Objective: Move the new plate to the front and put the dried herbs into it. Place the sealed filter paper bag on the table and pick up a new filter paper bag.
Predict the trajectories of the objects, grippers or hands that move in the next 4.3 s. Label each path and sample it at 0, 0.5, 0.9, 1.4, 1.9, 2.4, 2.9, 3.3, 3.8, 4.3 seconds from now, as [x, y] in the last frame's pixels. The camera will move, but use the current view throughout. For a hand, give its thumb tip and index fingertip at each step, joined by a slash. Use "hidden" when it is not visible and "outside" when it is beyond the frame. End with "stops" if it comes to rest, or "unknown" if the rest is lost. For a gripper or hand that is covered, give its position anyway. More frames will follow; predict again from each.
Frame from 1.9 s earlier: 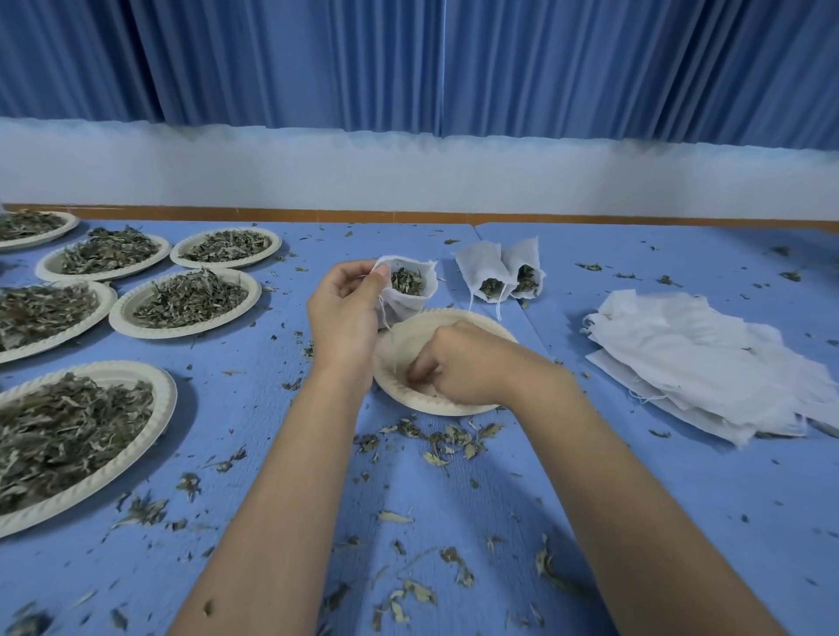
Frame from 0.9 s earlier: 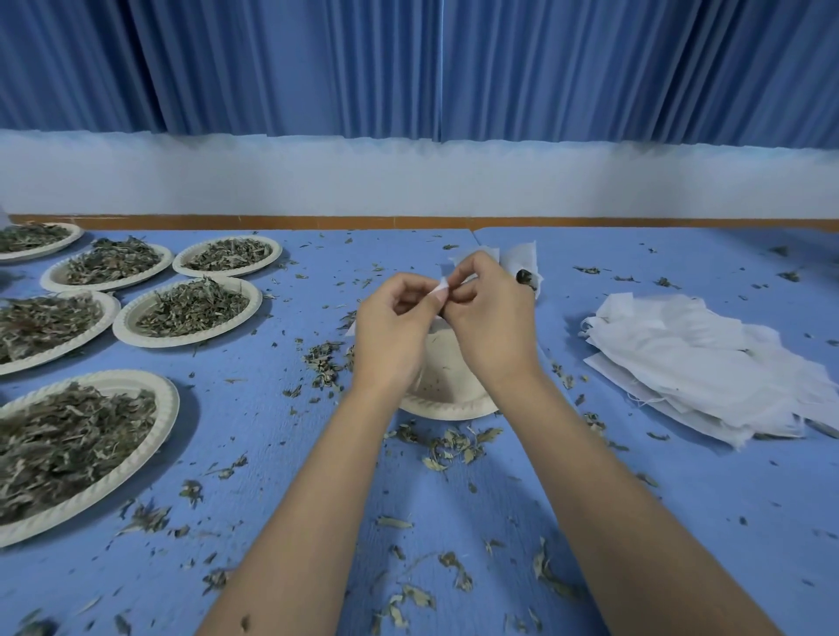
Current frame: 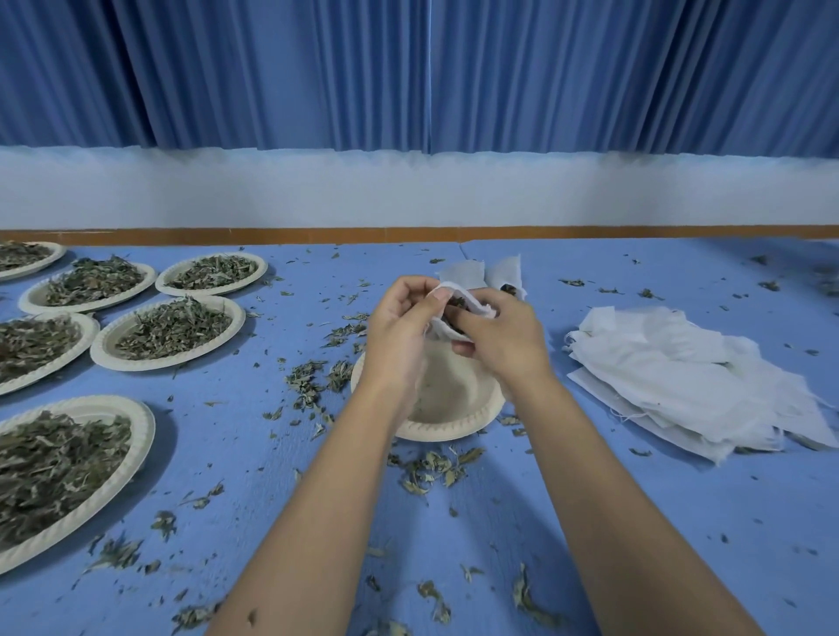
white filter paper bag: [460, 311] [489, 244] [487, 262] stops
paper plate of dried herbs: [168, 333] [168, 333] [168, 333] [168, 333] [167, 331] [271, 325] [411, 347] [430, 381] stops
dried green herbs: [170, 328] [170, 328] [170, 328] [170, 328] [168, 326] [270, 319] [409, 342] [430, 378] stops
left hand: [445, 290]/[445, 291] [470, 260]/[481, 257] [453, 269]/[467, 257] [297, 313]/[298, 302] [187, 363]/[160, 373] [196, 347]/[192, 361] [337, 323]/[338, 327] [360, 355]/[345, 356] [448, 310]/[446, 301] [446, 314]/[460, 311]
right hand: [444, 303]/[446, 304] [497, 256]/[494, 239] [498, 270]/[507, 248] [419, 249]/[408, 244] [237, 331]/[228, 324] [317, 331]/[331, 320] [472, 330]/[482, 337] [493, 343]/[505, 350] [608, 370]/[587, 361] [615, 349]/[607, 313]

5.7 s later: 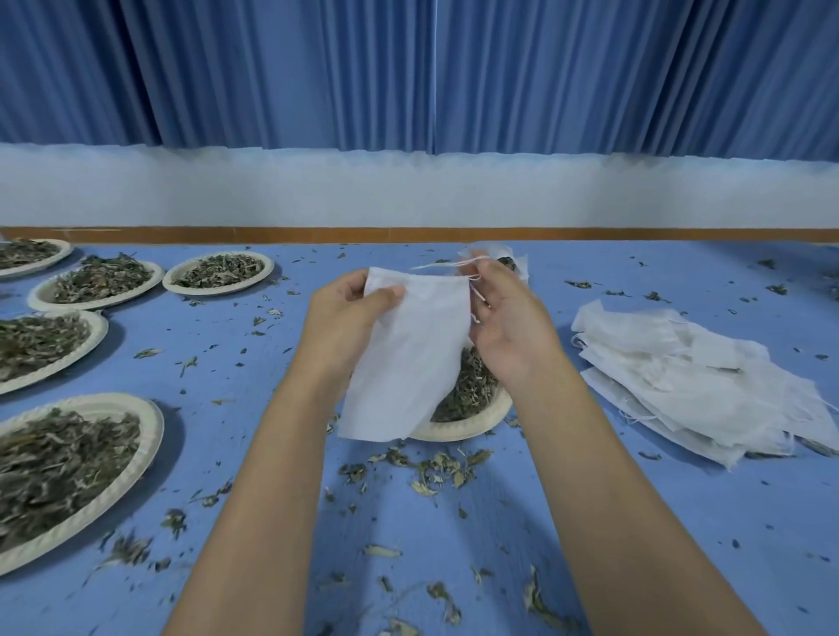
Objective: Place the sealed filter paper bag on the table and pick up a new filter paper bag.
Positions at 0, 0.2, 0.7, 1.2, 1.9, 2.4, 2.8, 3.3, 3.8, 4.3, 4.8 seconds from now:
white filter paper bag: [406, 351] [381, 336] [402, 292] [415, 304] [423, 309] [394, 307] [419, 299] [408, 287] [421, 302] [365, 316] [386, 331]
dried green herbs: [465, 387] [465, 387] [465, 387] [465, 387] [465, 387] [465, 387] [465, 387] [465, 387] [465, 387] [465, 387] [419, 379]
left hand: [399, 288]/[403, 281] [355, 278]/[366, 270] [388, 275]/[397, 254] [401, 277]/[403, 280] [390, 308]/[392, 305] [392, 297]/[399, 304] [428, 316]/[417, 312] [391, 323]/[391, 307] [409, 312]/[406, 305] [332, 303]/[335, 295] [352, 312]/[359, 302]
right hand: [469, 262]/[467, 260] [505, 279]/[490, 281] [441, 273]/[438, 245] [442, 282]/[440, 270] [459, 302]/[453, 301] [430, 306]/[426, 311] [428, 316]/[440, 308] [448, 311]/[442, 276] [440, 312]/[448, 298] [405, 346]/[443, 333] [452, 365]/[443, 356]

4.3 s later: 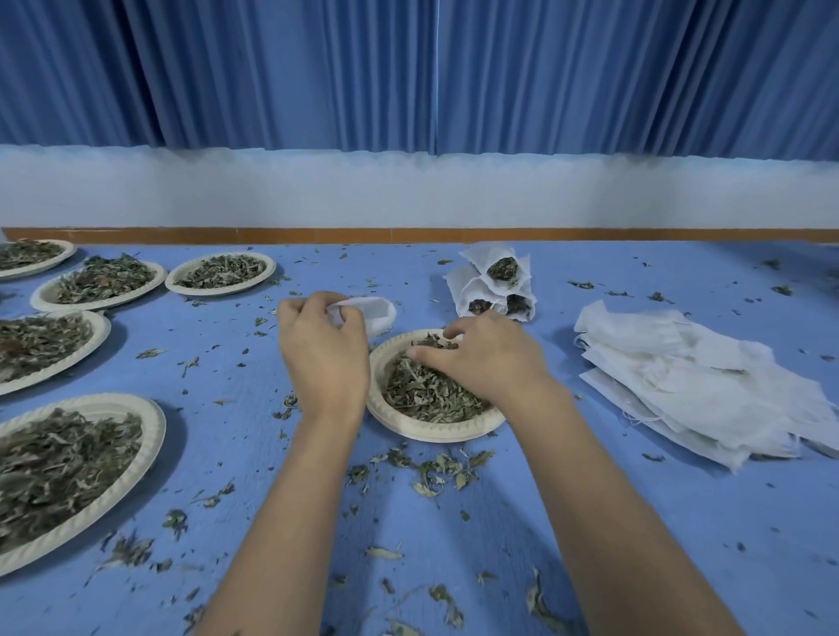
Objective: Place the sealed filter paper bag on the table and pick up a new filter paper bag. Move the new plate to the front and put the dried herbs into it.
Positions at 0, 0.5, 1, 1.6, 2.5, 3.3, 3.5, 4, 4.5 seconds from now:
white filter paper bag: [367, 316] [388, 331] [377, 314] [376, 319] [401, 309] [428, 298] [429, 298] [452, 300] [421, 290]
dried green herbs: [431, 386] [420, 380] [430, 374] [423, 380] [438, 361] [448, 366] [449, 361] [443, 362] [436, 362]
left hand: [334, 304]/[337, 296] [354, 312]/[360, 303] [351, 295]/[346, 291] [360, 306]/[349, 302] [416, 312]/[423, 322] [451, 350]/[444, 321] [438, 343]/[438, 318] [434, 342]/[444, 322] [391, 326]/[410, 313]
right hand: [407, 346]/[445, 333] [454, 365]/[445, 357] [456, 347]/[448, 334] [435, 383]/[421, 357] [430, 349]/[436, 331] [454, 339]/[455, 322] [478, 319]/[466, 314] [467, 331]/[446, 317] [441, 319]/[433, 316]

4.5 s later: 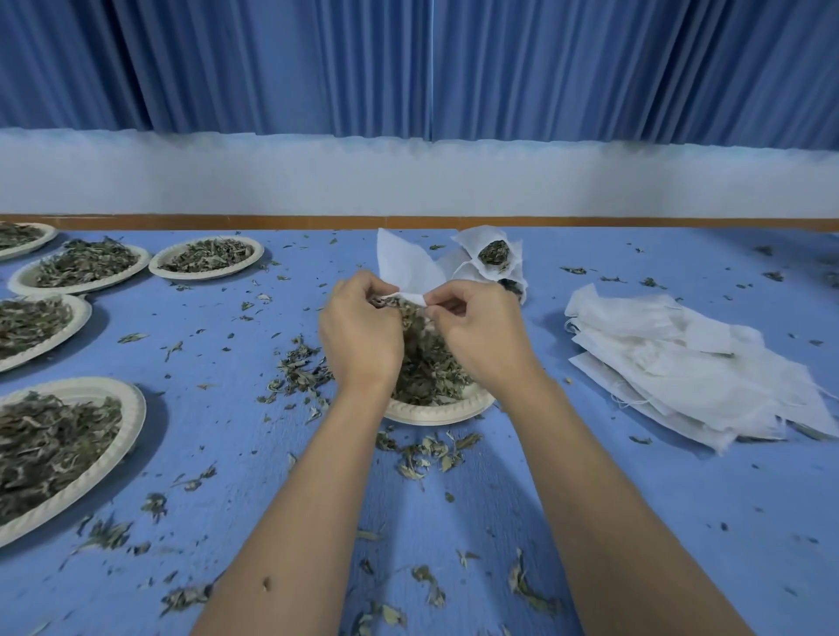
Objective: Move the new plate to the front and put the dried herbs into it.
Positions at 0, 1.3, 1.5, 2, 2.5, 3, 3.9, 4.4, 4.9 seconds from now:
white filter paper bag: [409, 271] [411, 295] [420, 288] [417, 319] [415, 307] [402, 315] [384, 293] [403, 296] [396, 288]
dried green herbs: [422, 344] [410, 308] [417, 314] [417, 332] [420, 320] [422, 377] [412, 360] [426, 309] [435, 314]
left hand: [379, 309]/[396, 294] [389, 308]/[396, 290] [426, 299]/[430, 288] [392, 315]/[403, 306] [410, 320]/[404, 296] [386, 321]/[385, 318] [370, 277]/[361, 280] [390, 277]/[391, 287] [443, 337]/[434, 300]
right hand: [429, 301]/[421, 299] [431, 309]/[428, 306] [447, 303]/[444, 302] [439, 310]/[426, 307] [443, 297]/[434, 295] [429, 321]/[415, 319] [439, 357]/[432, 336] [426, 310]/[425, 298] [429, 312]/[422, 308]

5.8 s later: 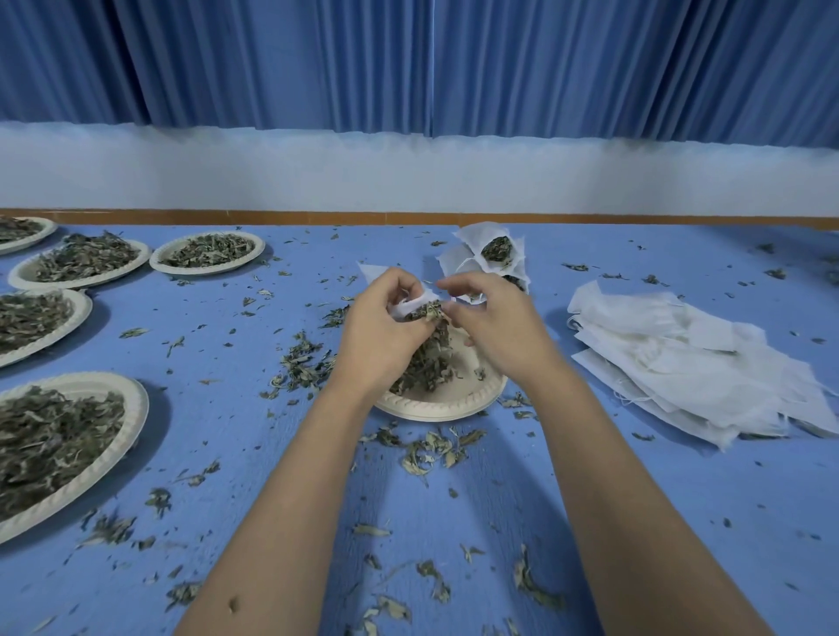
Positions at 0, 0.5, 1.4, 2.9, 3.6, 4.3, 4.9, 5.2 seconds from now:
white filter paper bag: [405, 294] [403, 300] [410, 306] [384, 287] [387, 292] [404, 302] [413, 308] [419, 305]
dried green herbs: [426, 321] [410, 325] [414, 360] [398, 355] [431, 332] [449, 326] [428, 319] [429, 318]
left hand: [440, 314]/[423, 303] [379, 305]/[390, 290] [395, 300]/[389, 301] [373, 282]/[362, 284] [374, 278]/[371, 293] [457, 332]/[441, 307] [440, 325]/[422, 316] [439, 314]/[417, 309]
right hand: [447, 298]/[436, 280] [432, 305]/[419, 298] [436, 301]/[426, 303] [397, 364]/[388, 334] [423, 315]/[424, 302] [438, 304]/[441, 295] [459, 302]/[451, 297] [440, 305]/[437, 303]

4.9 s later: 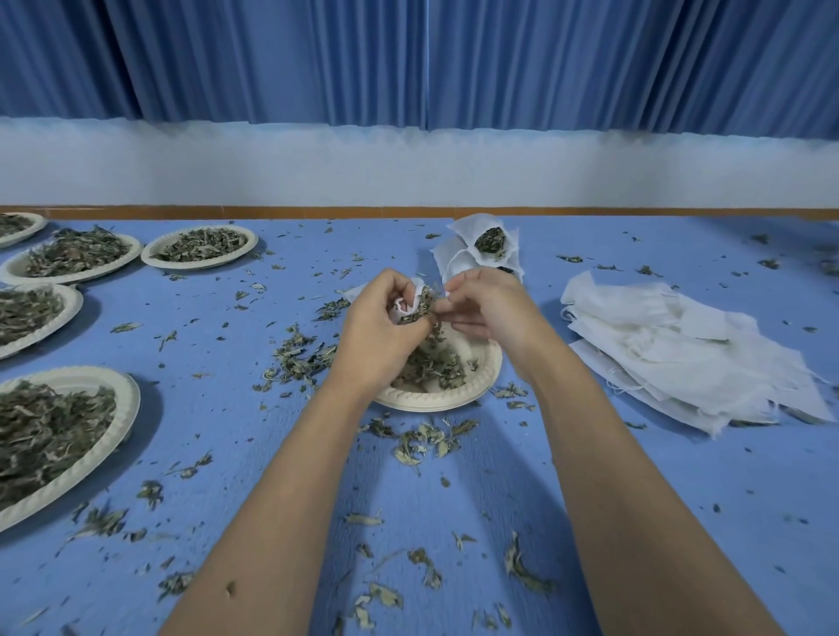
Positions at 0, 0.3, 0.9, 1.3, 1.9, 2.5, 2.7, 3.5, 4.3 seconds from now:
white filter paper bag: [405, 299] [411, 296] [403, 296] [403, 291] [410, 298] [387, 285] [387, 288] [389, 282] [397, 283]
dried green herbs: [419, 309] [421, 308] [402, 312] [412, 324] [412, 309] [403, 357] [403, 350] [382, 362] [425, 316]
left hand: [432, 316]/[413, 307] [431, 305]/[409, 300] [377, 304]/[383, 296] [420, 284]/[391, 300] [410, 306]/[394, 305] [385, 276]/[362, 285] [387, 277]/[361, 287] [370, 273]/[366, 277] [406, 279]/[409, 288]
right hand: [451, 293]/[443, 287] [432, 296]/[429, 295] [428, 301]/[426, 309] [436, 298]/[434, 305] [434, 297]/[435, 305] [404, 369]/[432, 346] [407, 355]/[415, 329] [383, 362]/[367, 355] [419, 304]/[421, 296]

